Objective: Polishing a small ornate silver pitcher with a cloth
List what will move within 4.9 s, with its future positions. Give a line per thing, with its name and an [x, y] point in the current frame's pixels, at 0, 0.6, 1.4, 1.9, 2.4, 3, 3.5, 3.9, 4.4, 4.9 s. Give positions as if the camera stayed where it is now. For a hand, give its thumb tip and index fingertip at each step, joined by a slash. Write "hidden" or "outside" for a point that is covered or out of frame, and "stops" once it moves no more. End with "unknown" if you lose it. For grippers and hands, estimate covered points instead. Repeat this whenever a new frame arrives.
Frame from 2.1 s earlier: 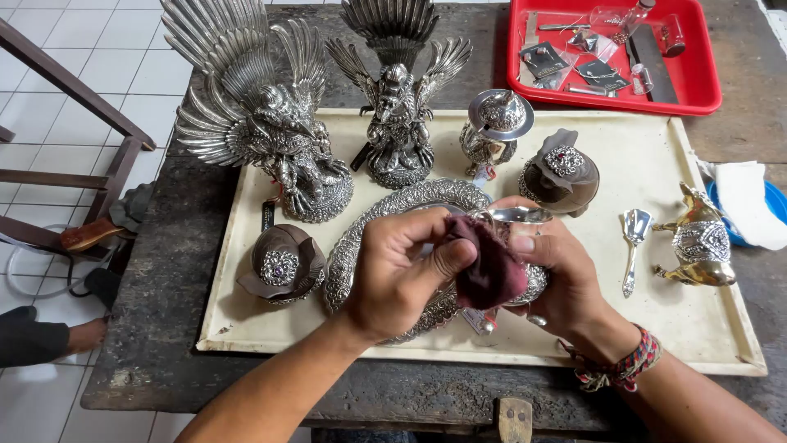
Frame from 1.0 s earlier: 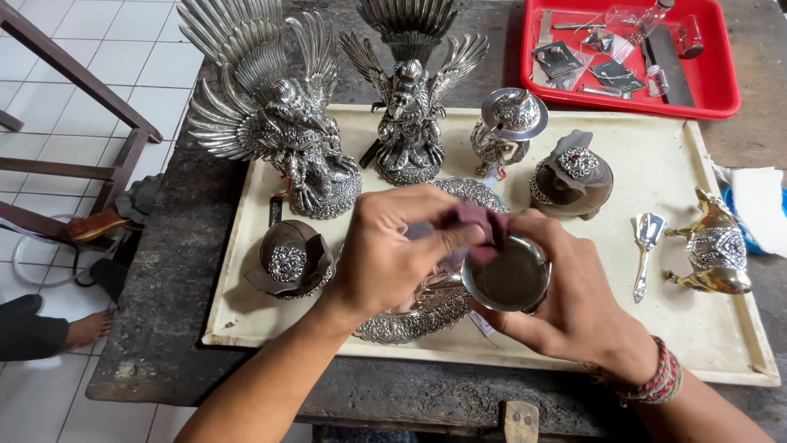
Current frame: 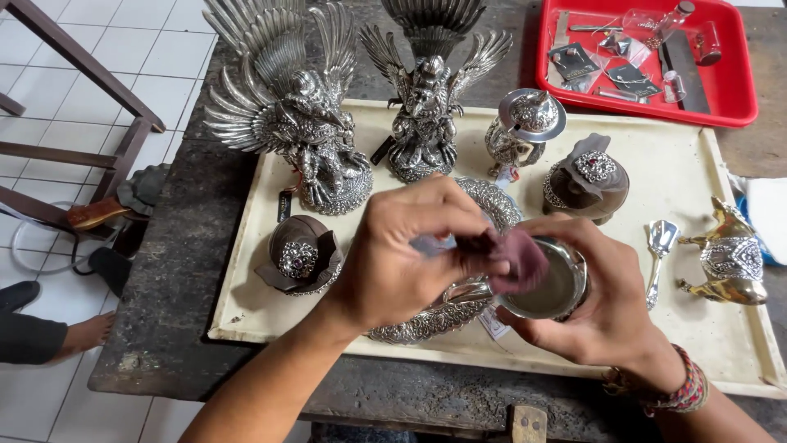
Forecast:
small ornate silver pitcher: [541, 281] [508, 312] [514, 320] [541, 295] [556, 296] [579, 294] [545, 297] [527, 298] [555, 303] [534, 306]
maroon polishing cloth: [514, 258] [506, 270] [520, 299] [528, 280] [501, 251] [546, 279] hidden hidden hidden hidden
left hand: [505, 266]/[499, 246] [512, 245]/[491, 248] [528, 276]/[497, 265] [512, 264]/[480, 267] [484, 254]/[463, 244] [534, 306]/[547, 303] [548, 355]/[504, 335] [565, 399]/[501, 309] [536, 370]/[518, 334] [580, 416]/[547, 287]
right hand: [502, 314]/[525, 235] [487, 339]/[502, 290] [484, 336]/[520, 311] [504, 312]/[500, 256] [522, 316]/[535, 251] [533, 316]/[547, 247] [536, 350]/[520, 251] [525, 298]/[515, 250] [514, 346]/[526, 255] [516, 312]/[514, 260]

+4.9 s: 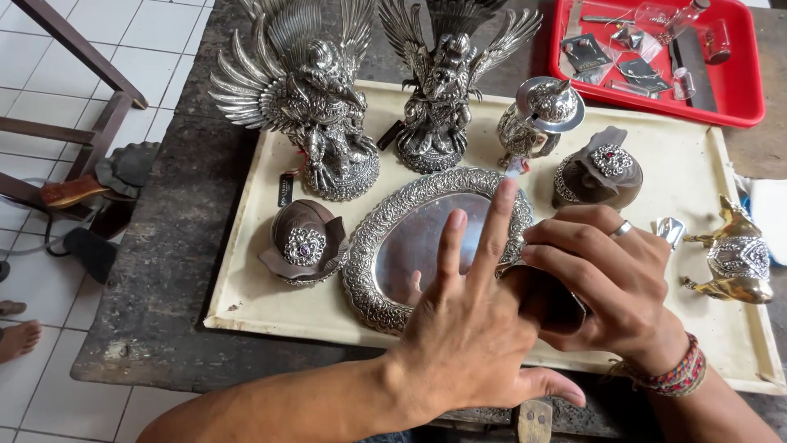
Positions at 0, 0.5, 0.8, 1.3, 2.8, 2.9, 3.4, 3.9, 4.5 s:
small ornate silver pitcher: [550, 299] [569, 303] [583, 319] [612, 304] [598, 228] [586, 226] [577, 239] [548, 247] [550, 256]
maroon polishing cloth: hidden [535, 336] [536, 362] [487, 206] [580, 227] [562, 231] [558, 233] hidden hidden
left hand: [589, 410]/[558, 280] [556, 342]/[528, 322] [580, 383]/[535, 346] [444, 173]/[474, 176] [564, 295]/[577, 238] [542, 265]/[558, 230] [567, 272]/[562, 252] [554, 287]/[498, 310] [562, 342]/[562, 301]
right hand: [531, 305]/[529, 251] [526, 345]/[535, 253] [541, 369]/[543, 262] [585, 336]/[593, 257] [629, 228]/[570, 178] [604, 242]/[587, 171] [547, 285]/[578, 198] [520, 316]/[576, 216] [542, 308]/[558, 210]

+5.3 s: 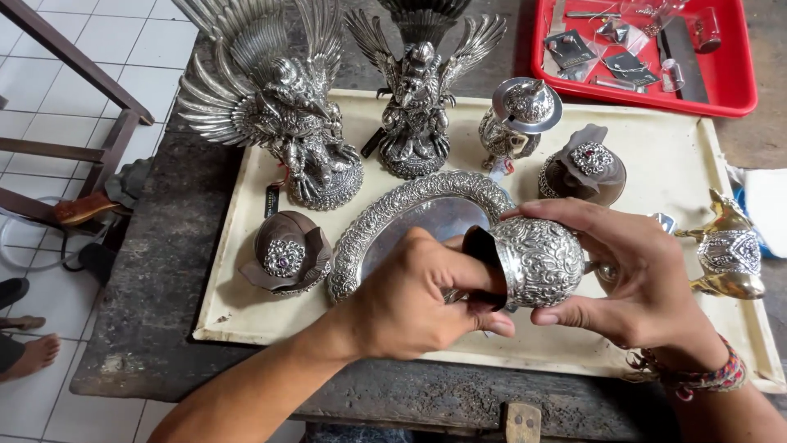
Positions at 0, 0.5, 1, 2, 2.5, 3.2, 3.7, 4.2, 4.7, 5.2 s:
small ornate silver pitcher: [529, 262] [527, 255] [527, 242] [544, 239] [546, 236] [500, 266] [512, 257] [540, 233] [537, 242] [488, 287]
maroon polishing cloth: hidden hidden [484, 272] [483, 245] [471, 276] [465, 260] [461, 251] [477, 231] [460, 249] hidden
left hand: [522, 335]/[480, 321] [518, 318]/[490, 312] [513, 296]/[506, 274] [475, 241]/[477, 221] [457, 244]/[481, 222] [439, 233]/[434, 248] [476, 254]/[471, 233] [475, 230]/[487, 217] [486, 252]/[470, 245] [468, 245]/[464, 246]
right hand: [536, 329]/[529, 207] [531, 319]/[526, 203] [527, 294]/[523, 195] [557, 287]/[536, 187] [563, 285]/[540, 188] [513, 314]/[492, 221] [529, 309]/[507, 209] [561, 284]/[538, 184] [557, 295]/[533, 194] [505, 336]/[479, 237]

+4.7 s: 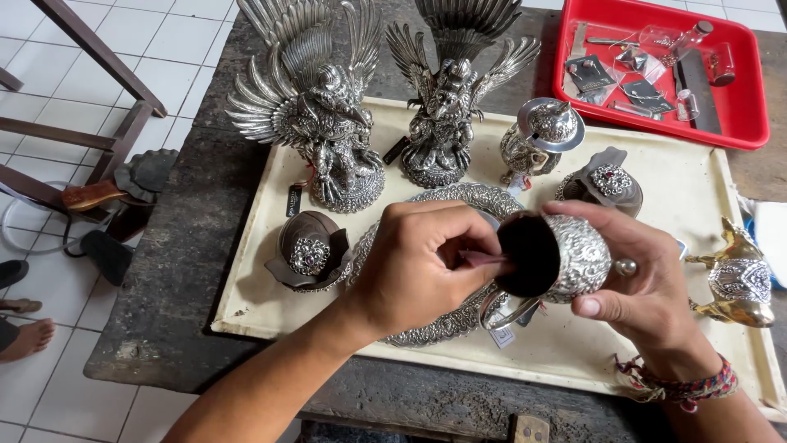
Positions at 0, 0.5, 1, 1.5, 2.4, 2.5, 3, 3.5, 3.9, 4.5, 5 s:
small ornate silver pitcher: [556, 257] [506, 298] [507, 298] [506, 294] [513, 284] [520, 283] [538, 276] [561, 254] [550, 266] [515, 293] [549, 266]
maroon polishing cloth: [484, 258] hidden hidden hidden hidden hidden [470, 255] [483, 233] [480, 260] [478, 255] [476, 252]
left hand: [509, 263]/[495, 255] [488, 255]/[485, 257] [500, 274]/[485, 259] [505, 274]/[483, 261] [496, 272]/[487, 255] [492, 285]/[488, 255] [486, 260]/[468, 264] [493, 249]/[508, 222] [491, 255]/[507, 253] [457, 246]/[450, 265] [486, 249]/[472, 254]
right hand: [576, 309]/[553, 210] [522, 347]/[498, 248] [518, 347]/[494, 248] [519, 344]/[492, 247] [506, 337]/[497, 238] [515, 334]/[506, 235] [531, 329]/[532, 227] [547, 303]/[565, 202] [541, 316]/[552, 214] [500, 341]/[502, 246] [535, 317]/[556, 217]

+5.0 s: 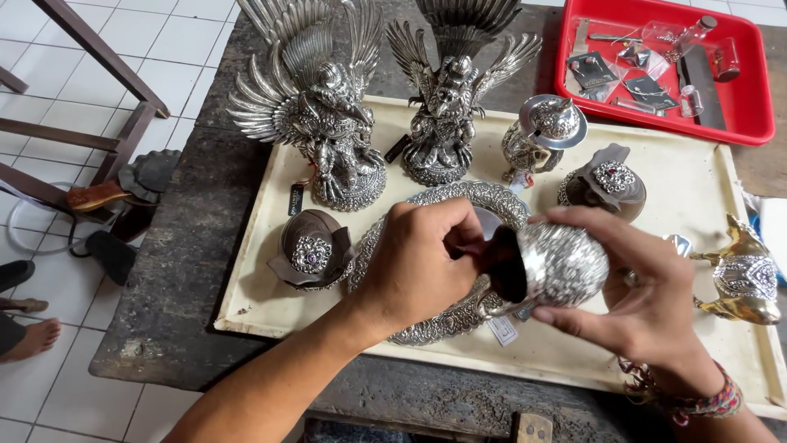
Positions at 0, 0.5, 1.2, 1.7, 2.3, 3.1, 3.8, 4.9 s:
small ornate silver pitcher: [551, 265] [523, 276] [543, 263] [583, 236] [569, 234] [558, 262] [542, 274] [545, 245]
maroon polishing cloth: [477, 250] [475, 248] [473, 245] [470, 218] [497, 213] [508, 289] [507, 320] [487, 271]
left hand: [487, 247]/[473, 253] [489, 272]/[489, 258] [498, 260]/[498, 256] [476, 198]/[458, 225] [513, 248]/[486, 250] [531, 321]/[533, 311] [502, 322]/[476, 334] [527, 286]/[484, 295]
right hand: [537, 315]/[558, 215] [504, 323]/[518, 232] [526, 317]/[546, 213] [566, 286]/[600, 184] [541, 278]/[575, 188] [540, 306]/[561, 216] [533, 330]/[544, 220] [572, 335]/[571, 189]

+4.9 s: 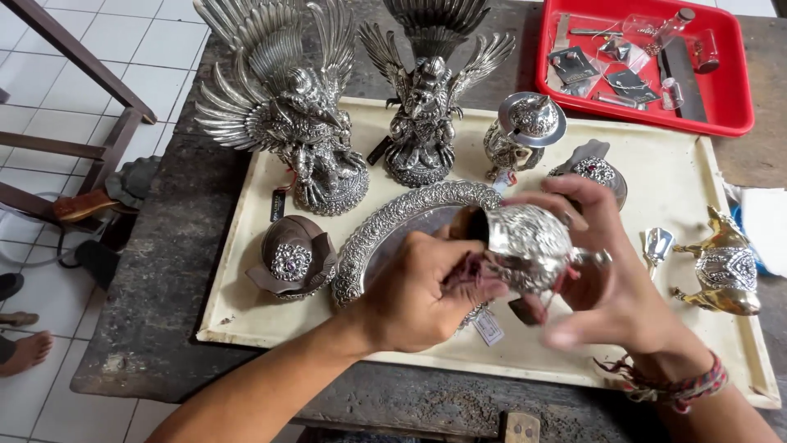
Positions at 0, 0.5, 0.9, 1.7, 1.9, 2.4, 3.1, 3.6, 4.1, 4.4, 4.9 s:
small ornate silver pitcher: [523, 246] [521, 261] [522, 249] [540, 282] [540, 265] [542, 270] [553, 227] [524, 238] [528, 229] [529, 230] [513, 242]
maroon polishing cloth: [467, 273] [482, 306] [468, 264] [495, 339] [485, 295] [489, 302] [443, 197] [464, 266] [486, 261] [489, 291] [464, 246]
left hand: [507, 288]/[465, 297] [509, 335]/[481, 320] [508, 310]/[461, 300] [514, 371]/[473, 341] [522, 323]/[478, 317] [519, 333]/[496, 335] [425, 210]/[441, 188] [508, 260]/[474, 242] [504, 265]/[506, 249] [506, 306]/[491, 295] [474, 237]/[477, 253]
right hand: [549, 336]/[547, 188] [559, 273]/[536, 226] [533, 333]/[529, 188] [566, 333]/[533, 234] [580, 297]/[551, 198] [530, 331]/[526, 218] [545, 272]/[543, 190] [507, 282]/[517, 202] [505, 270]/[528, 194] [506, 271]/[528, 193] [485, 293]/[518, 204]

